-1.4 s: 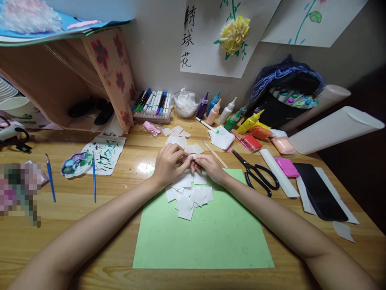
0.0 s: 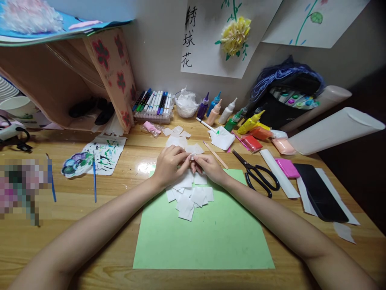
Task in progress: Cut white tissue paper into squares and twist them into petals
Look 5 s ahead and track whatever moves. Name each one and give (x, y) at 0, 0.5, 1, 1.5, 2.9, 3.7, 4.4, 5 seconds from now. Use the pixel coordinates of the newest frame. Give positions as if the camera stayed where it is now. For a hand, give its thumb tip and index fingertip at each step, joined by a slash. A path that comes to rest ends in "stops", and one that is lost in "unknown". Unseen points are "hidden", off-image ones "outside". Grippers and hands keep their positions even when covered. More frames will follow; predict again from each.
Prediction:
white tissue paper square: (192, 159) (188, 154) (190, 150) (193, 151) hidden hidden hidden hidden
white tissue paper square: hidden (184, 180) (184, 180) (185, 181) (190, 160) (191, 157) (185, 156) (191, 158)
left hand: (191, 158)/(191, 158) (181, 146)/(179, 156) (172, 143)/(172, 141) (171, 144)/(173, 142) (189, 158)/(186, 161) (192, 161)/(189, 159) (177, 144)/(177, 149) (191, 157)/(189, 157)
right hand: (193, 157)/(194, 172) (194, 155)/(195, 171) (190, 152)/(191, 161) (187, 177)/(191, 175) (192, 155)/(194, 170) (191, 158)/(193, 167) stops

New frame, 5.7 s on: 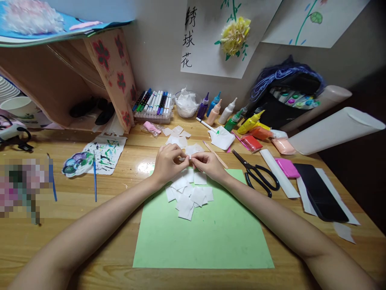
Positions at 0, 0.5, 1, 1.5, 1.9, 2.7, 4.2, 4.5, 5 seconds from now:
right hand: (190, 160)/(192, 167) (191, 159)/(195, 170) (189, 162)/(187, 165) (190, 161)/(188, 165) (190, 159)/(190, 163) (191, 156)/(191, 161) (190, 161)/(191, 166) (191, 158)/(191, 161) (190, 158)/(193, 159)

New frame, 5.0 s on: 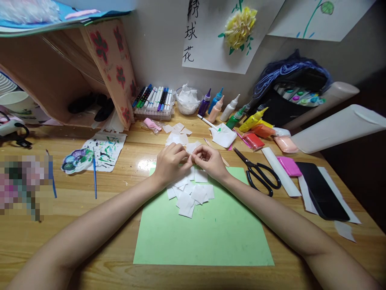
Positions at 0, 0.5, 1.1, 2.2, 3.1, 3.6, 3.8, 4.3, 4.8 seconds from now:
white tissue paper square: hidden hidden hidden (189, 173) (190, 172) (194, 165) (196, 160) (194, 155) (187, 164)
left hand: (192, 157)/(188, 160) (185, 150)/(184, 154) (189, 153)/(188, 157) (175, 143)/(175, 148) (173, 143)/(175, 141) (194, 160)/(188, 167) (196, 160)/(195, 161) (193, 158)/(188, 153) (182, 148)/(185, 149)
right hand: (191, 156)/(194, 156) (192, 154)/(196, 156) (191, 153)/(193, 157) (200, 148)/(202, 155) (195, 170)/(195, 171) (195, 163)/(197, 162) (196, 160)/(198, 160) (196, 154)/(198, 157) (194, 166)/(193, 164)

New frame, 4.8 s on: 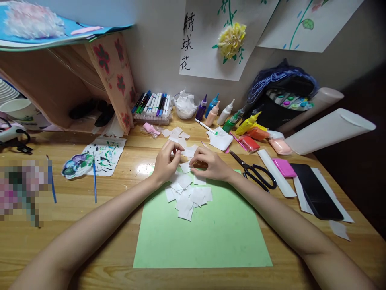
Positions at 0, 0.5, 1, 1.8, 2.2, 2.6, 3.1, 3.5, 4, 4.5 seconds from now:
white tissue paper square: (186, 167) (189, 157) (190, 155) (191, 158) stops
left hand: (181, 151)/(183, 153) (183, 154)/(183, 160) (189, 157)/(188, 157) (190, 158)/(188, 159) (189, 158)/(187, 158) (188, 160)/(183, 165) (189, 160)/(187, 161) stops
right hand: (192, 169)/(191, 167) (195, 156)/(196, 157) (193, 156)/(193, 164) (191, 156)/(190, 162) (190, 156)/(190, 164) (189, 159)/(190, 167) (190, 159)/(189, 164) (190, 159)/(191, 167) (190, 160)/(188, 165) (190, 159)/(190, 164)

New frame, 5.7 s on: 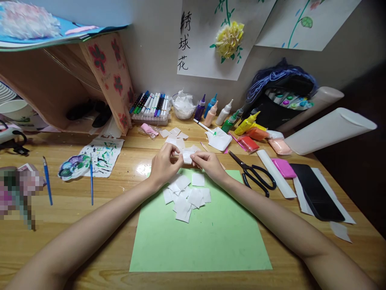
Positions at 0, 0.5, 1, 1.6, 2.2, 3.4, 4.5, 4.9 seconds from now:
left hand: (181, 156)/(178, 157) (186, 160)/(183, 162) (185, 160)/(184, 163) (186, 160)/(185, 160) (189, 162)/(190, 160) (188, 162)/(185, 161) (177, 155)/(176, 156) (170, 149)/(168, 148)
right hand: (189, 155)/(194, 167) (190, 155)/(192, 169) (188, 159)/(187, 166) (188, 160)/(186, 162) (189, 159)/(188, 163) (188, 160)/(189, 164) (194, 155)/(197, 159) (196, 154)/(199, 157)

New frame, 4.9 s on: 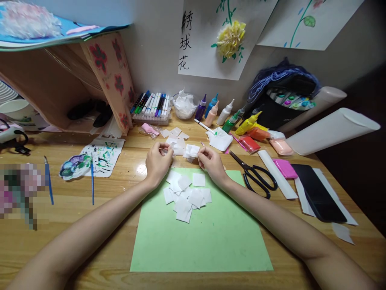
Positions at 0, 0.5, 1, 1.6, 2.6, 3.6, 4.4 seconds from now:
left hand: (171, 149)/(169, 148) (183, 155)/(177, 154) (175, 150)/(173, 154) (170, 146)/(168, 149) (186, 99)/(190, 97) (190, 155)/(187, 157) (189, 154)/(186, 160)
right hand: (196, 154)/(200, 157) (192, 158)/(193, 161) (195, 155)/(197, 159) (196, 152)/(198, 156) (197, 150)/(197, 155) (193, 153)/(190, 159) (190, 157)/(188, 159)

